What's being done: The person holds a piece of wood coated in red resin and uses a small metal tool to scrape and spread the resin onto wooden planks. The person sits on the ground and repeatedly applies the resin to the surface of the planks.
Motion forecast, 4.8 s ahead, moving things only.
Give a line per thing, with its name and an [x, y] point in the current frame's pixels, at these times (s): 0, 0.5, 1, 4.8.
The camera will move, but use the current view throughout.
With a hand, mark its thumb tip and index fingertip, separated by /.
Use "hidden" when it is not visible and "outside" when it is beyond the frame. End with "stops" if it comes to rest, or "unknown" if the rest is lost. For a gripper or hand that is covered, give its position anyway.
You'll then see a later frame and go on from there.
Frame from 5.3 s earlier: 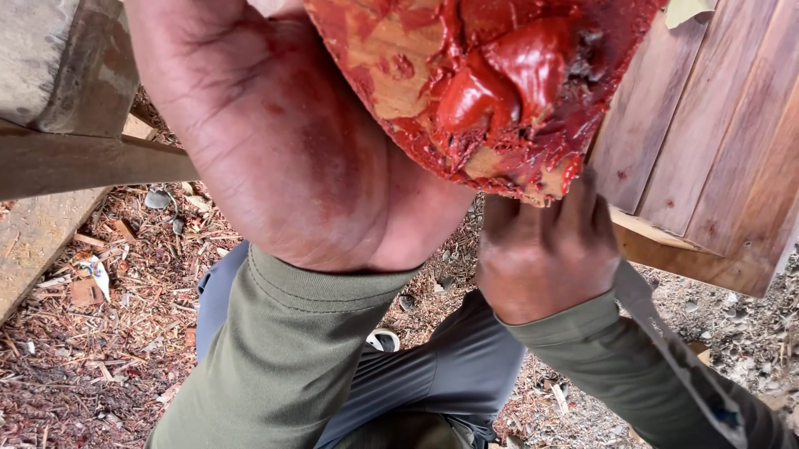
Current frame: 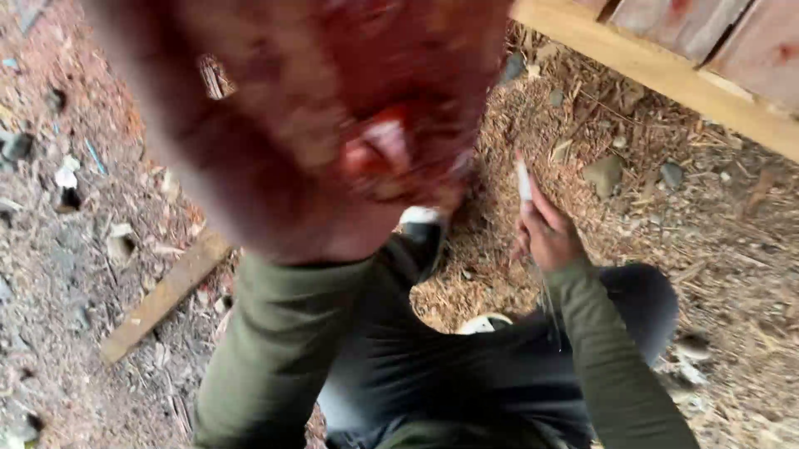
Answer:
resin-coated wood block: [368, 81] [357, 141] [347, 191] [391, 86]
metal scraping knife: [527, 200] [514, 216] [621, 201] hidden
right hand: [524, 207]/[531, 171] [510, 173]/[516, 158] [617, 191]/[628, 187] outside

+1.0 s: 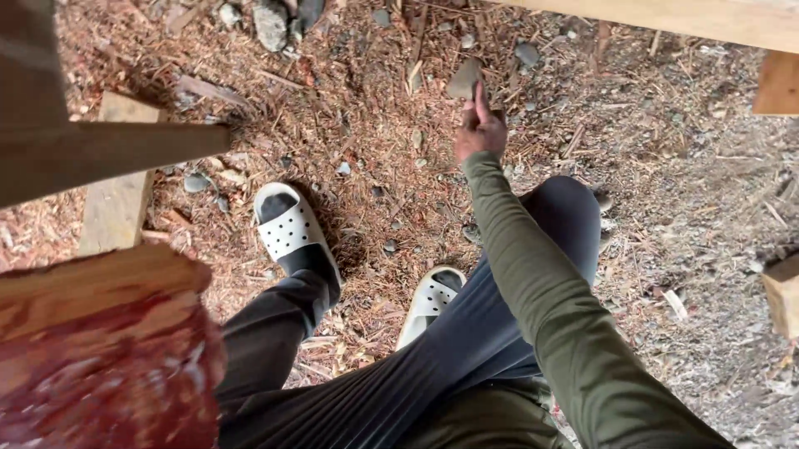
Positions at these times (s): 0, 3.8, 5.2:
metal scraping knife: [479, 106] hidden outside
right hand: [472, 98]/[479, 88] outside outside

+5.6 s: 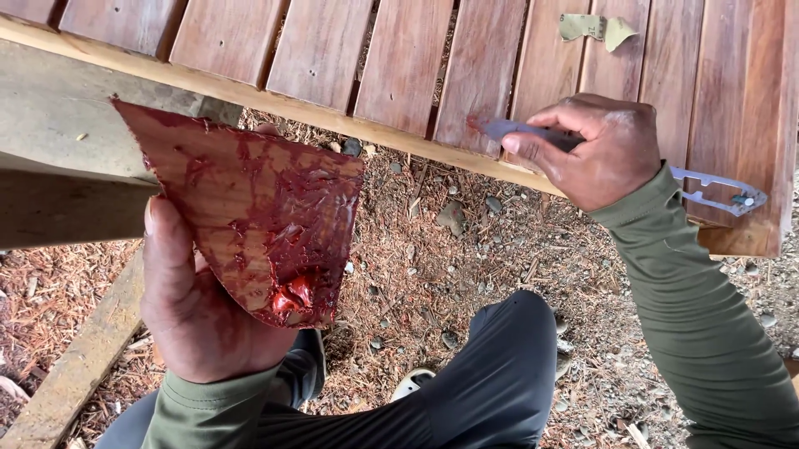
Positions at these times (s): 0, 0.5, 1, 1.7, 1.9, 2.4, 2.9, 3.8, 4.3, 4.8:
resin-coated wood block: [256, 210] [259, 203] [257, 202] [260, 203] [262, 201] [245, 165] [212, 173] [211, 168] [192, 165] [170, 169]
metal scraping knife: [531, 132] [531, 130] [539, 119] [532, 112] [518, 169] [386, 249] [350, 260] [352, 257] [335, 261] [444, 98]
left hand: [155, 209]/[210, 128] [159, 201]/[205, 128] [163, 203]/[216, 127] [162, 204]/[223, 126] [164, 197]/[235, 118] [164, 185]/[221, 109] [138, 195]/[246, 142] [158, 199]/[228, 140] [151, 192]/[207, 141] [95, 193]/[150, 105]
right hand: [505, 135]/[531, 124] [504, 132]/[529, 120] [511, 135]/[536, 120] [504, 133]/[525, 116] [499, 184]/[514, 164] [391, 263]/[400, 232] [350, 271]/[362, 251] [355, 269]/[368, 254] [340, 276]/[351, 258] [459, 104]/[454, 86]

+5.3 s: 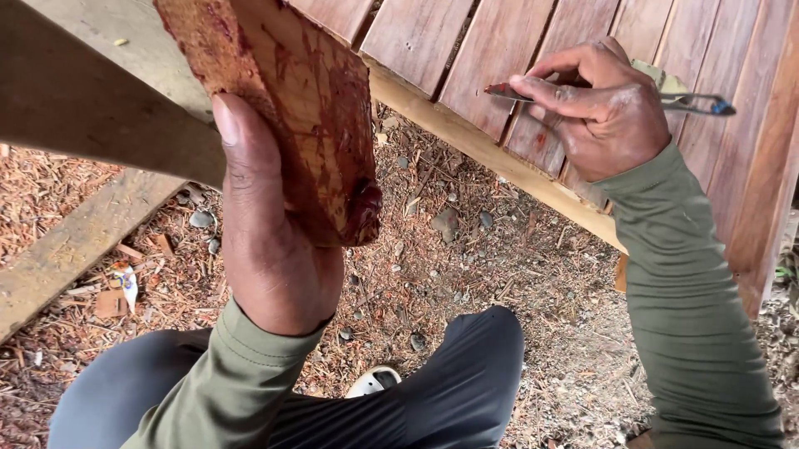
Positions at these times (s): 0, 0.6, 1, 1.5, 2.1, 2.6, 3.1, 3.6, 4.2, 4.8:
resin-coated wood block: [297, 110] [270, 125] [272, 132] [271, 135] [252, 127] [236, 115] [217, 113] [257, 127] [313, 131] [296, 128]
metal scraping knife: [518, 92] [499, 87] [494, 91] [490, 95] [496, 115] [497, 96] [488, 103] [485, 106] [487, 112] [488, 88]
left hand: [227, 115]/[265, 22] [188, 127]/[212, 26] [183, 125]/[224, 22] [177, 122]/[199, 15] [152, 112]/[200, 8] [118, 94]/outside [81, 88]/[237, 9] [118, 97]/[198, 3] [237, 68]/[245, 37] [231, 100]/[234, 64]
right hand: [527, 100]/[513, 83] [515, 81]/[496, 80] [512, 86]/[493, 87] [499, 90]/[505, 86] [525, 110]/[498, 103] [512, 103]/[507, 86] [504, 114]/[501, 98] [509, 122]/[496, 99] [505, 113]/[498, 103] [529, 85]/[497, 78]

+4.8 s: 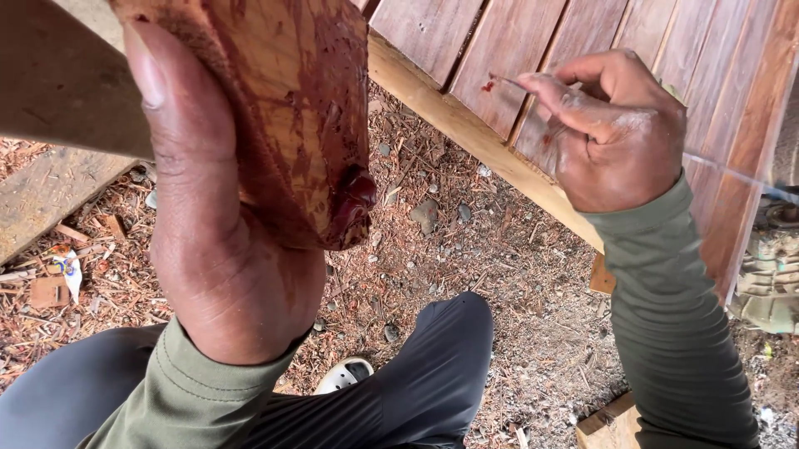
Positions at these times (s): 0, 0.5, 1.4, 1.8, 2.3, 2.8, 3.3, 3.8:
resin-coated wood block: [285, 106] [260, 107] [252, 62] [274, 70] [290, 65] [282, 66] [288, 62] [279, 68]
metal scraping knife: [514, 84] [520, 79] [520, 88] [529, 110] [525, 83] [516, 93] stops
left hand: [214, 68]/[215, 26] [198, 93]/[194, 51] [163, 55]/outside [185, 81]/outside [201, 64]/outside [193, 69]/outside [199, 71]/outside [192, 76]/outside
right hand: [558, 84]/[527, 74] [542, 60]/[523, 70] [554, 67]/[517, 81] [576, 88]/[522, 97] [531, 91]/[538, 59] [520, 98]/[530, 68] [524, 104]/[530, 72] [530, 103]/[538, 71]

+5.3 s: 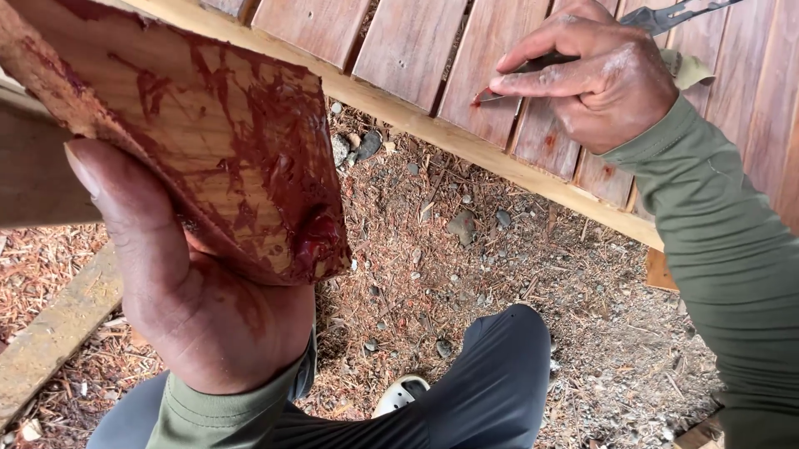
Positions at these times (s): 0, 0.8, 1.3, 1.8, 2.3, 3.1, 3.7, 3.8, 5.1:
resin-coated wood block: [206, 137] [205, 138] [198, 142] [187, 132] [183, 133] [169, 112] [172, 118] [164, 115] [230, 149]
metal scraping knife: [499, 92] [493, 102] [498, 107] [497, 87] [481, 97] [487, 103] [480, 116] [480, 107] [522, 352]
left hand: [90, 163]/[106, 45] [83, 169]/[90, 50] [60, 173]/[90, 47] [64, 151]/[123, 46] [50, 149]/[107, 40] [53, 139]/[106, 35] [52, 142]/[114, 38] [45, 144]/[114, 32] [90, 176]/[139, 48]
right hand: [511, 73]/[492, 90] [518, 73]/[493, 100] [548, 73]/[496, 96] [498, 90]/[493, 63] [481, 101]/[483, 72] [476, 115]/[480, 82] [475, 118]/[473, 89] [476, 107]/[477, 77] [511, 363]/[488, 303]

